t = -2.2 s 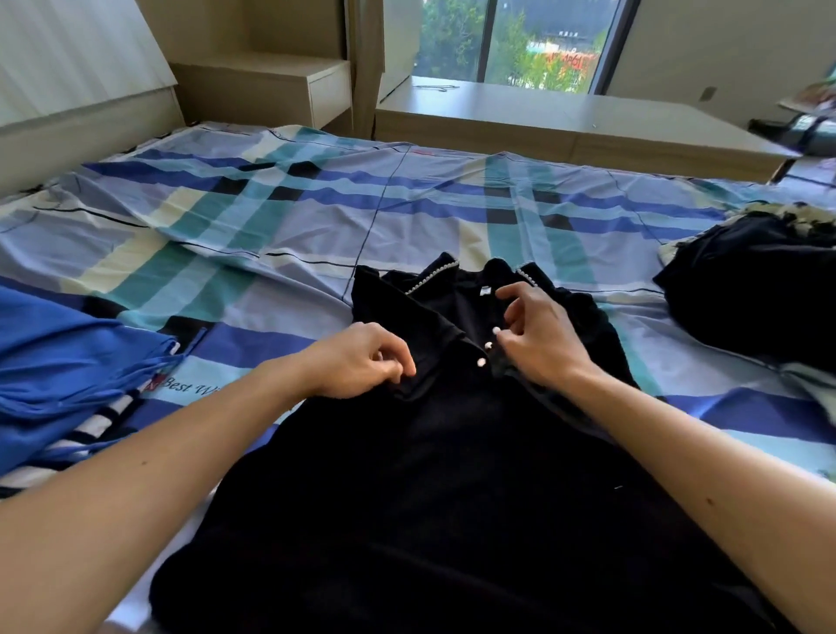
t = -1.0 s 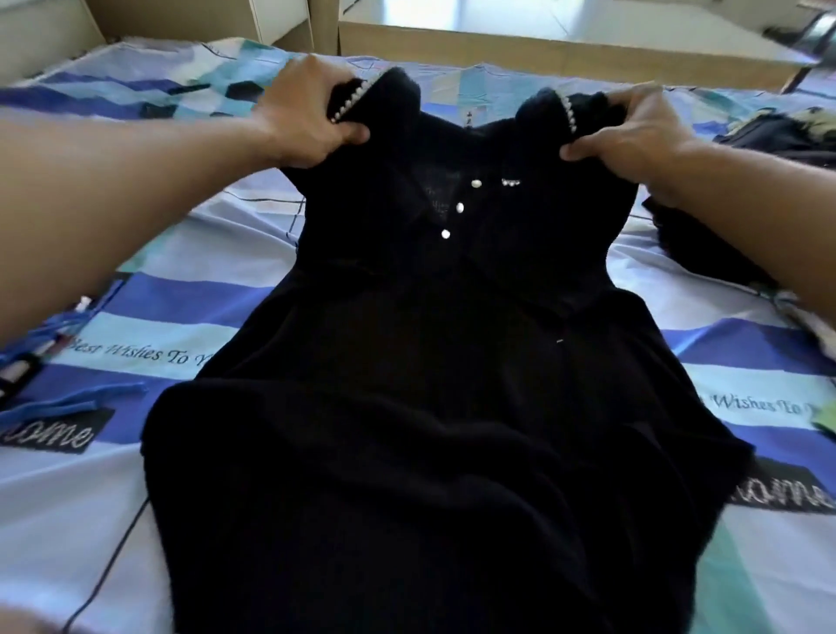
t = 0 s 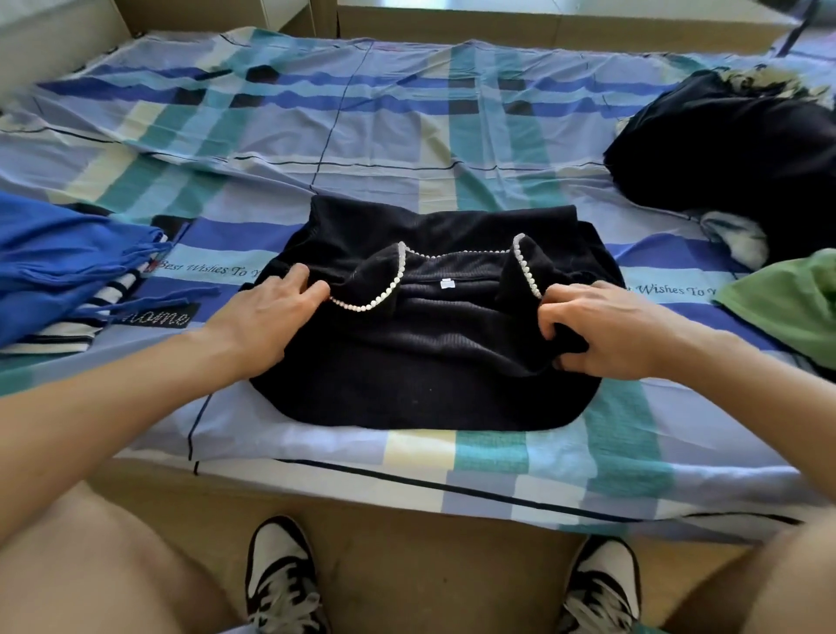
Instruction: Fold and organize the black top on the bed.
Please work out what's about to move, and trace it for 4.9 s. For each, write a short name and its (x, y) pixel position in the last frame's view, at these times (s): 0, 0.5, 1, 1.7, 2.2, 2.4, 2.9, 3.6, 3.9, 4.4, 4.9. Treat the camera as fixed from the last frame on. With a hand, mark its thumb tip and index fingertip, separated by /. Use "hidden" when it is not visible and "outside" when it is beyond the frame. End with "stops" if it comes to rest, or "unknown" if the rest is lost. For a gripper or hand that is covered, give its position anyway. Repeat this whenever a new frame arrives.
black top with pearl-trimmed collar: (438, 327) (434, 324) (433, 326) (448, 327) (437, 330) (440, 327) (442, 343) (458, 333) (429, 316) (412, 309) (366, 279)
left hand: (266, 328)/(314, 300) (195, 364)/(226, 349) (230, 316)/(245, 326) (350, 304)/(379, 249) (311, 271)/(317, 276) (304, 367)/(360, 352) (347, 231)/(327, 218) (490, 262)/(479, 229) (643, 385)/(611, 338) (590, 307)/(597, 293) (300, 245)/(292, 218)
right hand: (555, 368)/(551, 344) (611, 378)/(619, 356) (597, 325)/(624, 344) (553, 320)/(519, 240) (543, 302)/(511, 276) (563, 394)/(506, 331) (544, 243)/(555, 227) (567, 253)/(578, 244) (567, 257)/(580, 249) (582, 254)/(581, 217) (336, 108)/(350, 72)

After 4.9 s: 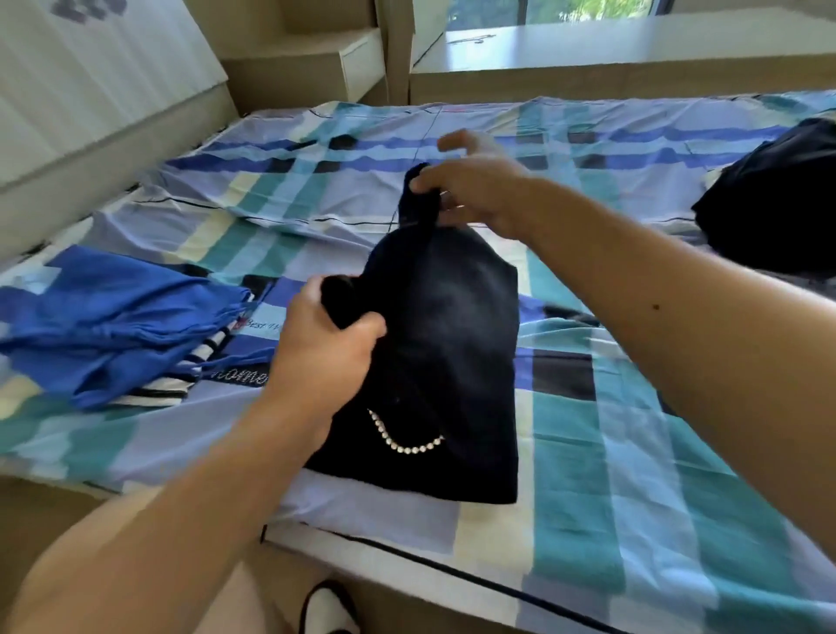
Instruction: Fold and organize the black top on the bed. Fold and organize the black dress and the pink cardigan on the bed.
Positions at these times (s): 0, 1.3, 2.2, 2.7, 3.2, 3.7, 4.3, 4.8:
black top with pearl-trimmed collar: (438, 353) (391, 382) (468, 373) (363, 354) (67, 298) (75, 309) (58, 297) (58, 297)
left hand: (376, 323)/(370, 297) (421, 300)/(402, 262) (402, 320)/(396, 298) (306, 287)/(346, 277) outside/(30, 244) (91, 304)/(96, 255) (241, 262)/(232, 218) (559, 253)/(552, 212)
right hand: (416, 188)/(430, 152) (424, 416)/(455, 339) (530, 362)/(596, 277) (459, 343)/(459, 279) (127, 279)/(160, 235) (102, 323)/(180, 247) (281, 284)/(299, 223) (602, 228)/(616, 172)

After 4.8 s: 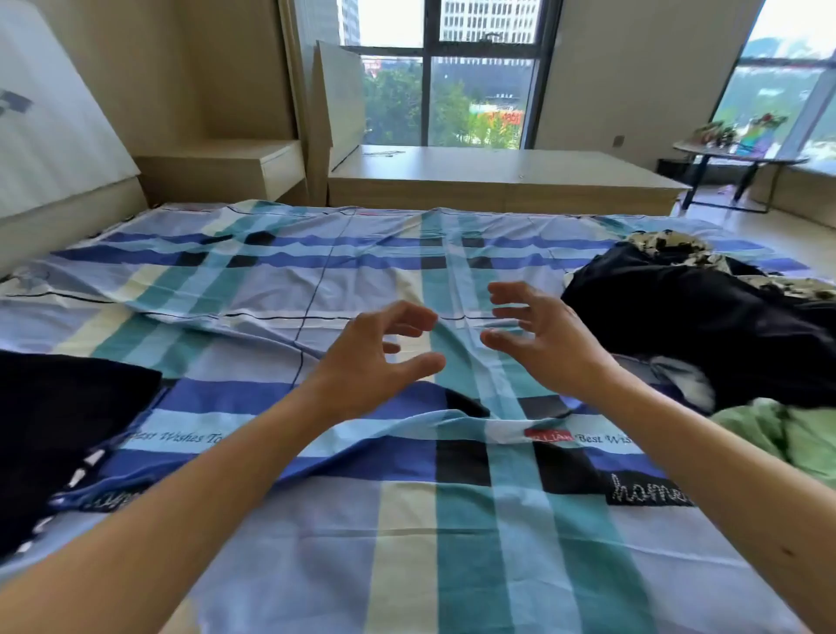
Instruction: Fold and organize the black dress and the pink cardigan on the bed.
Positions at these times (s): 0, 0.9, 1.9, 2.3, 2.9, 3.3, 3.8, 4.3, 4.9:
black dress with pink knit sleeves and collar: (712, 327) (719, 321) (642, 399) (534, 395) (473, 398) (487, 398) (483, 403) (462, 411) (457, 423)
green garment: (788, 438) (788, 438) (788, 438) (788, 438) (788, 438) outside (755, 396) stops
left hand: (444, 359)/(438, 324) (542, 441)/(543, 407) (522, 391)/(546, 419) (393, 362)/(408, 358) (372, 387)/(341, 340) (456, 465)/(449, 405) (458, 457)/(447, 401) (493, 397)/(475, 360) (443, 362)/(404, 324)
right hand: (479, 335)/(486, 290) (713, 395)/(731, 376) (506, 509)/(488, 492) (552, 421)/(543, 370) (593, 441)/(593, 374) (743, 364)/(819, 380) (649, 474)/(634, 411) (516, 420)/(502, 365) (522, 395)/(532, 410)

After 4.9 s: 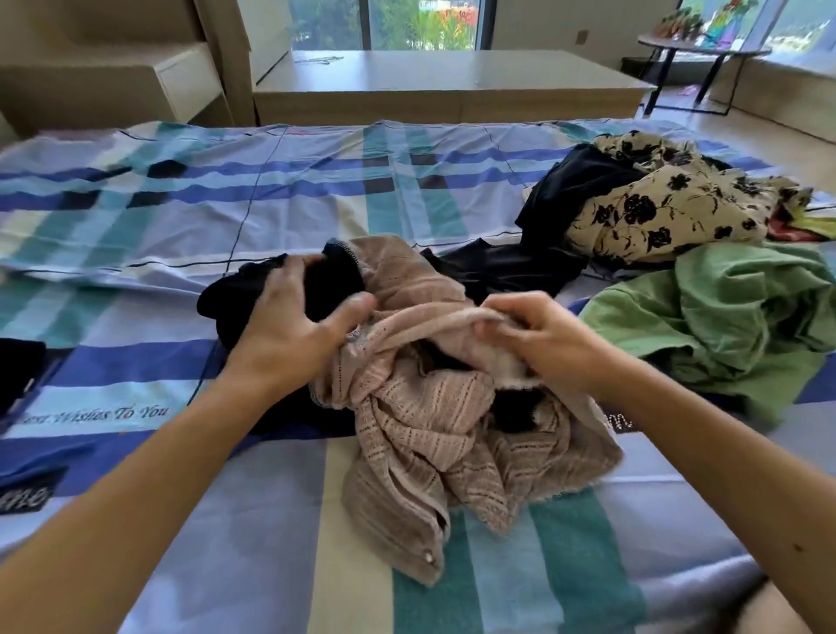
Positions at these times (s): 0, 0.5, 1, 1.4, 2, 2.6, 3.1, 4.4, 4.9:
black dress with pink knit sleeves and collar: (405, 366) (427, 366) (415, 384) (410, 374) (407, 367) (394, 383) (391, 381) (441, 357) (437, 328)
left hand: (375, 301)/(327, 258) (376, 309)/(402, 312) (392, 301)/(394, 308) (375, 248)/(429, 281) (414, 364)/(401, 321) (359, 298)/(357, 309) (368, 361)/(361, 348) (393, 292)/(428, 299) unknown
right hand: (472, 330)/(483, 345) (539, 240)/(525, 269) (490, 285)/(513, 276) (440, 373)/(465, 307) (430, 380)/(435, 330) (488, 312)/(491, 259) (422, 378)/(430, 324) (485, 262)/(495, 262) unknown

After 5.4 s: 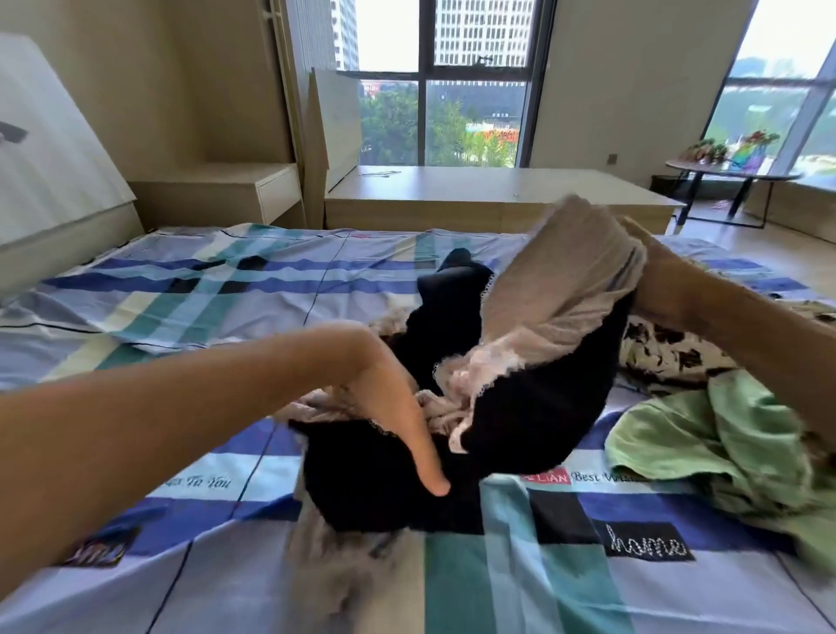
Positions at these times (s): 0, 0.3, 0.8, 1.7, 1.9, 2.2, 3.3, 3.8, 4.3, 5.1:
black dress with pink knit sleeves and collar: (477, 405) (451, 465) (415, 506) (380, 461) (379, 434) (479, 436) (448, 462) (432, 477) (414, 493) (419, 545)
left hand: (421, 522)/(394, 496) (361, 482)/(358, 450) (389, 496)/(394, 399) (383, 218)/(398, 235) (365, 188)/(376, 200) (432, 287)/(419, 319) (484, 348)/(477, 358) unknown
right hand: (544, 265)/(561, 282) (567, 514)/(567, 469) (470, 526)/(464, 420) (385, 455)/(362, 409) (407, 504)/(400, 492) (669, 303)/(665, 332) (639, 390)/(610, 399) unknown

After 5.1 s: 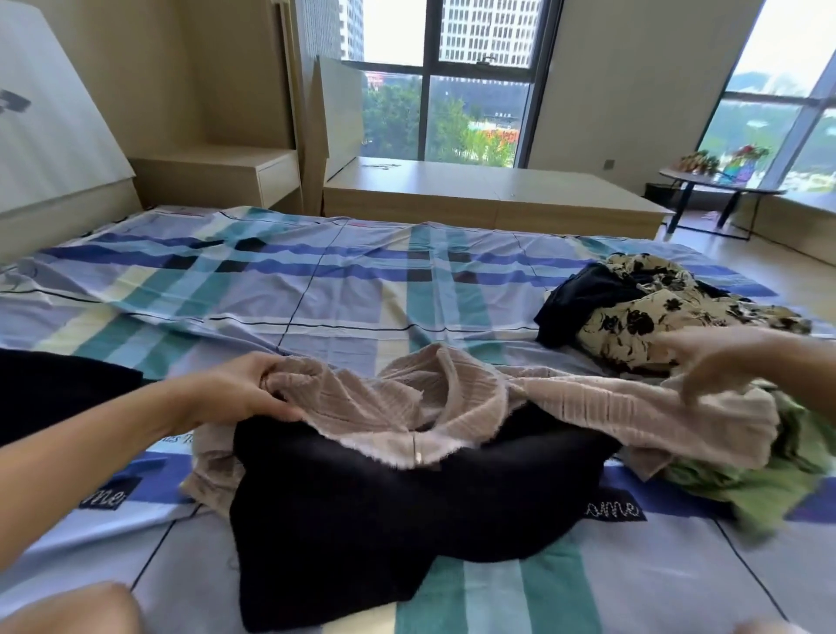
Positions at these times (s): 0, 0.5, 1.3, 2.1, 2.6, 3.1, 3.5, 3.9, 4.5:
black dress with pink knit sleeves and collar: (398, 497) (405, 503) outside outside outside (416, 300) (404, 385) (392, 413) (397, 428)
left hand: (306, 422)/(324, 388) (312, 410)/(291, 409) unknown
right hand: (681, 403)/(653, 369) (499, 393)/(498, 385) unknown

